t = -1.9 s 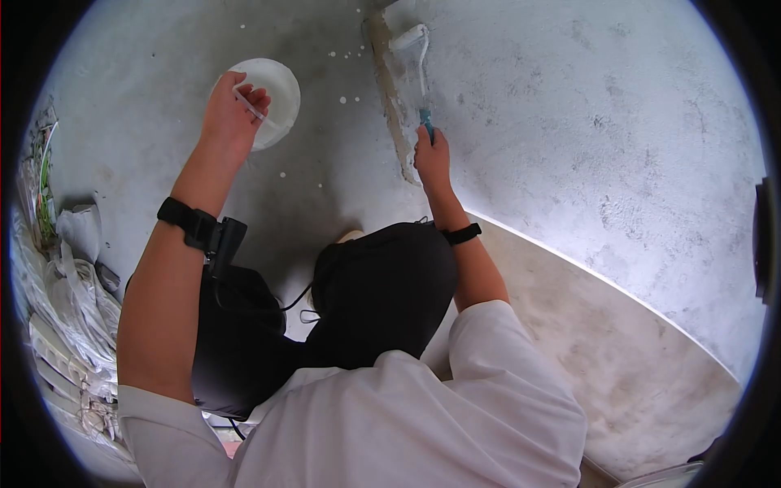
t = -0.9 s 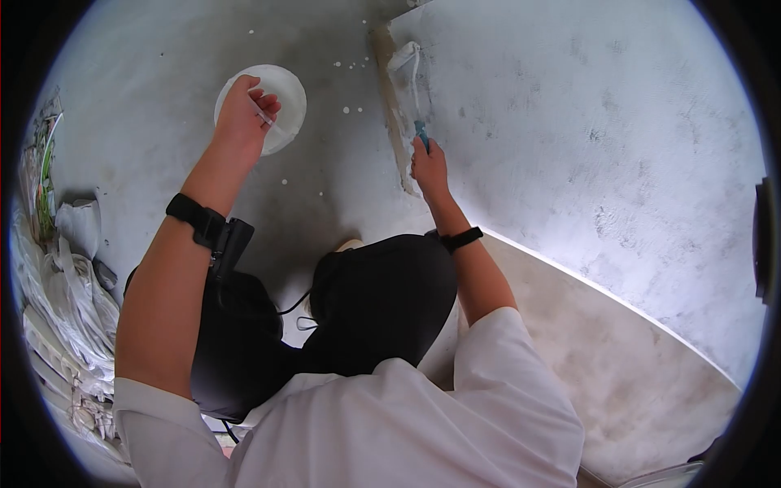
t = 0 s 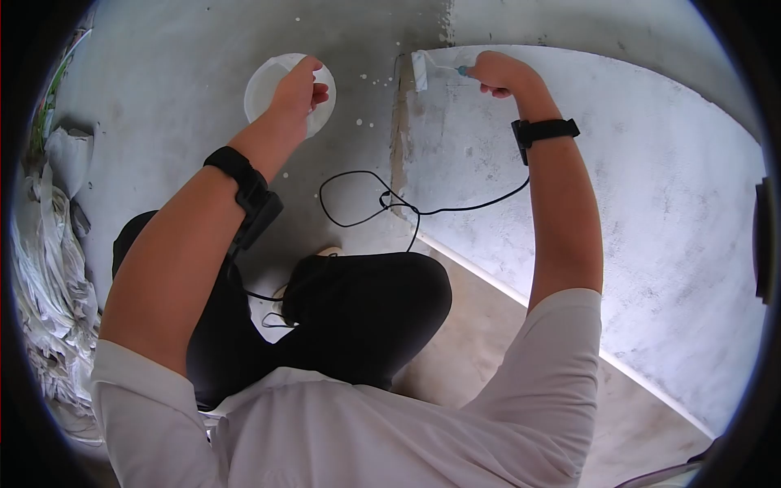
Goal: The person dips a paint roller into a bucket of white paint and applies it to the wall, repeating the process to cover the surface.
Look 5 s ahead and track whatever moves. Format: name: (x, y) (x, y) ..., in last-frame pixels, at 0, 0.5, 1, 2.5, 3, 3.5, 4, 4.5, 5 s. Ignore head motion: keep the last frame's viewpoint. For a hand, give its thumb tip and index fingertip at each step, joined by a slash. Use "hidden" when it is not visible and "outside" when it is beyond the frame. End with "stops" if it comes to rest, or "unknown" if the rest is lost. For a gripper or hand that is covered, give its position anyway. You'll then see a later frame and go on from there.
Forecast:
white plastic paint bucket: (283, 96) (273, 94) (270, 94) (279, 95) (283, 95) (324, 103) (333, 107) stops
small paint roller with teal handle: (444, 68) (441, 61) (416, 62) (485, 77) (456, 83) (419, 140) (445, 117) (449, 136) (440, 171)
right hand: (469, 67)/(484, 82) (476, 49)/(480, 48) (443, 61)/(443, 59) (520, 77)/(536, 82) (485, 98)/(495, 103) (432, 191)/(425, 199) (423, 157)/(423, 162) (434, 180)/(430, 188) (425, 218)/(422, 228)

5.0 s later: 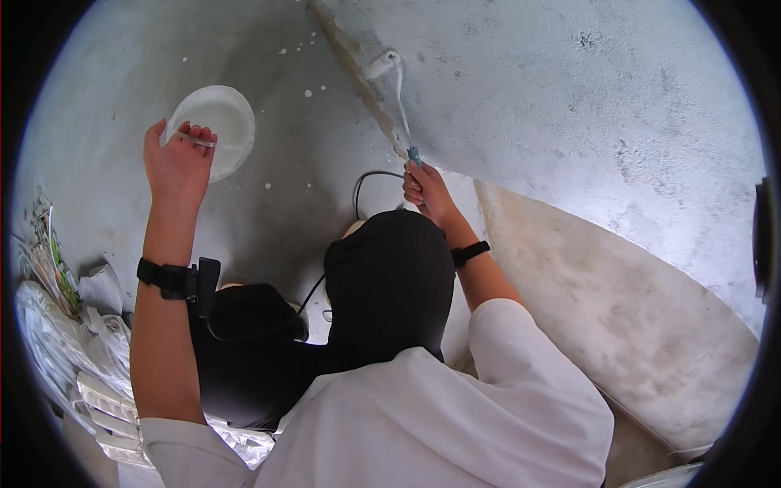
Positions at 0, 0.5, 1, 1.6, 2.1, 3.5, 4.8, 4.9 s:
white plastic paint bucket: (220, 129) (217, 127) (212, 122) (170, 140) hidden hidden (218, 47) (217, 43)
small paint roller with teal handle: (400, 102) (353, 43) (406, 86) (407, 60) (495, 109) (280, 93) (311, 34) (318, 37)
left hand: (168, 121)/(186, 125) (168, 119)/(186, 122) (160, 145)/(175, 151) (122, 229)/(137, 233) unknown
right hand: (411, 163)/(414, 176) (363, 93)/(365, 106) (420, 145)/(427, 160) (421, 111)/(425, 132) (500, 180)/(499, 204) (233, 173)/(246, 197) (288, 75)/(276, 94) (296, 81)/(283, 98)

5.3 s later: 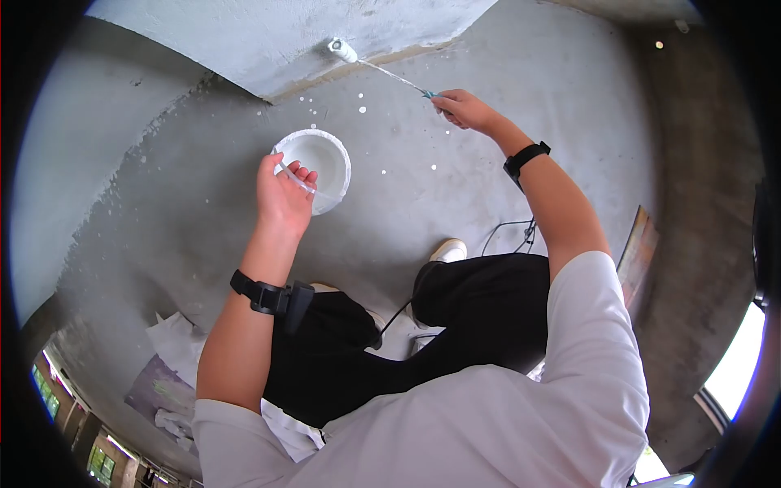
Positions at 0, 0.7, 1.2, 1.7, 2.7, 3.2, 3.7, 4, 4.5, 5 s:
small paint roller with teal handle: (389, 73) (335, 89) (397, 64) (332, 87) (370, 78) (346, 87) (351, 105) (345, 98) (346, 92) (354, 87)
left hand: (279, 155)/(295, 166) (290, 151)/(305, 162) (297, 152)/(309, 163) (296, 154)/(309, 165) (297, 154)/(310, 166) (298, 155)/(312, 168) (297, 154)/(310, 166) stops
right hand: (434, 100)/(441, 114) (381, 103)/(391, 113) (444, 84)/(452, 96) (377, 97)/(390, 107) (420, 93)/(432, 94) (396, 109)/(408, 111) (375, 140)/(386, 150) (359, 131)/(368, 142) (357, 117)/(367, 126) (375, 107)/(386, 117)

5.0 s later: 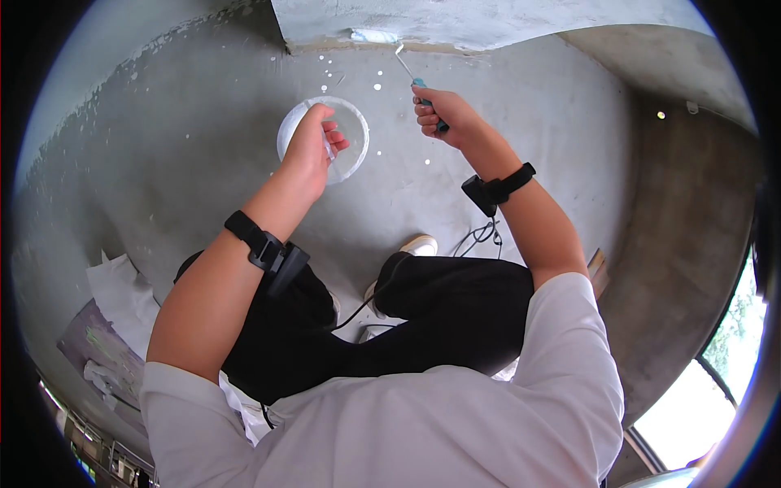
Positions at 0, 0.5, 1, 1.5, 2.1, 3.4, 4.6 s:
small paint roller with teal handle: (402, 62) (389, 66) (393, 65) (402, 61) (384, 65) (394, 60) (366, 59)
right hand: (414, 89)/(423, 101) (399, 85)/(407, 96) (404, 84)/(411, 95) (416, 82)/(424, 95) (391, 82)/(399, 90) (401, 87)/(408, 99) (370, 78)/(376, 86)

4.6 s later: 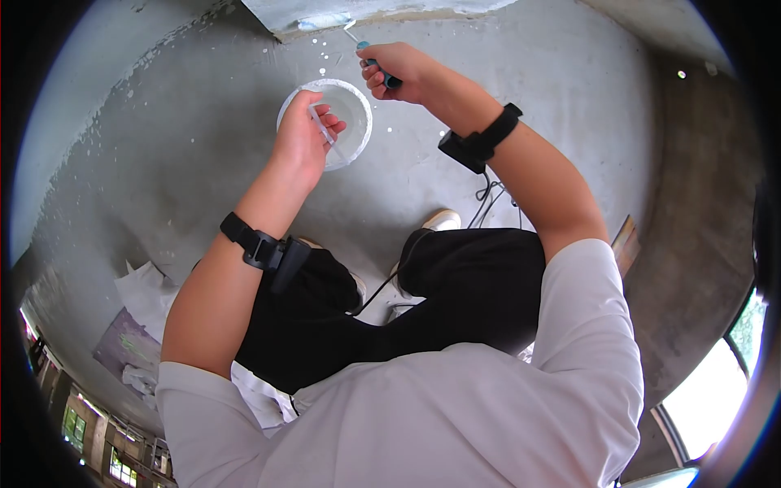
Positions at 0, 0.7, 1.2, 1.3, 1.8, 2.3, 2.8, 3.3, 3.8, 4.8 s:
small paint roller with teal handle: (349, 35) (362, 30) (339, 41) (337, 37) (332, 39) (315, 49) (310, 36) (307, 25) (299, 42) (302, 43)
right hand: (357, 55)/(365, 62) (374, 47)/(385, 57) (338, 53)/(345, 59) (345, 48)/(354, 55) (344, 57)/(351, 66) (319, 64)/(326, 72) (309, 35)/(316, 37) (336, 22)/(352, 24) (301, 41)/(310, 41) (305, 41)/(314, 41)

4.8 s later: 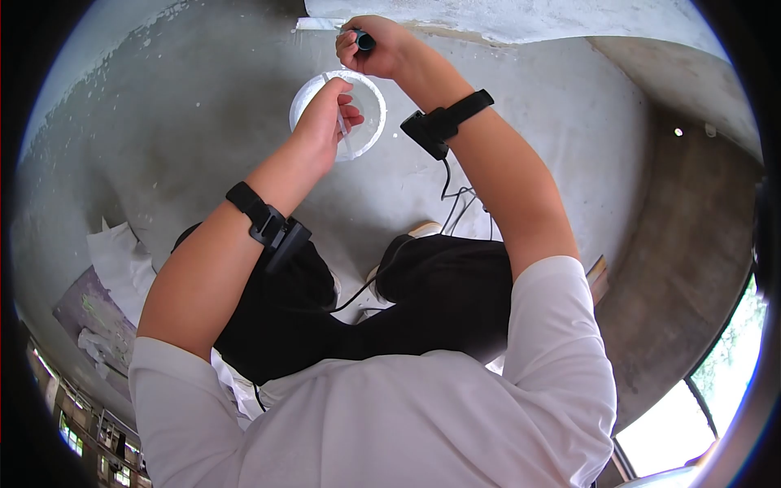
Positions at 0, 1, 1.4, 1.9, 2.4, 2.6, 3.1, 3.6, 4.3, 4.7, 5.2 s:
white plastic paint bucket: (343, 116) (343, 117) (344, 116) (349, 114) (370, 101) (374, 106) (378, 106) stops
small paint roller with teal handle: (340, 29) (353, 30) (394, 27) (451, 50) (504, 94) (494, 85) (440, 101) (410, 107) (408, 106) (403, 105) (407, 99)
left hand: (347, 84)/(349, 97) (346, 83)/(347, 98) (355, 84)/(352, 96) (371, 85)/(367, 95) (365, 82)/(361, 88) (344, 99)/(342, 94) (343, 99)/(330, 102) (355, 91)/(340, 106) stops
right hand: (343, 28)/(353, 30) (372, 38)/(377, 44) (424, 51)/(425, 64) (488, 99)/(499, 115) (561, 140)/(570, 143) (558, 131)/(567, 137) (490, 123)/(504, 128) (445, 118)/(465, 131) (436, 117)/(459, 136) (438, 119)/(450, 129) (442, 112)/(464, 123)

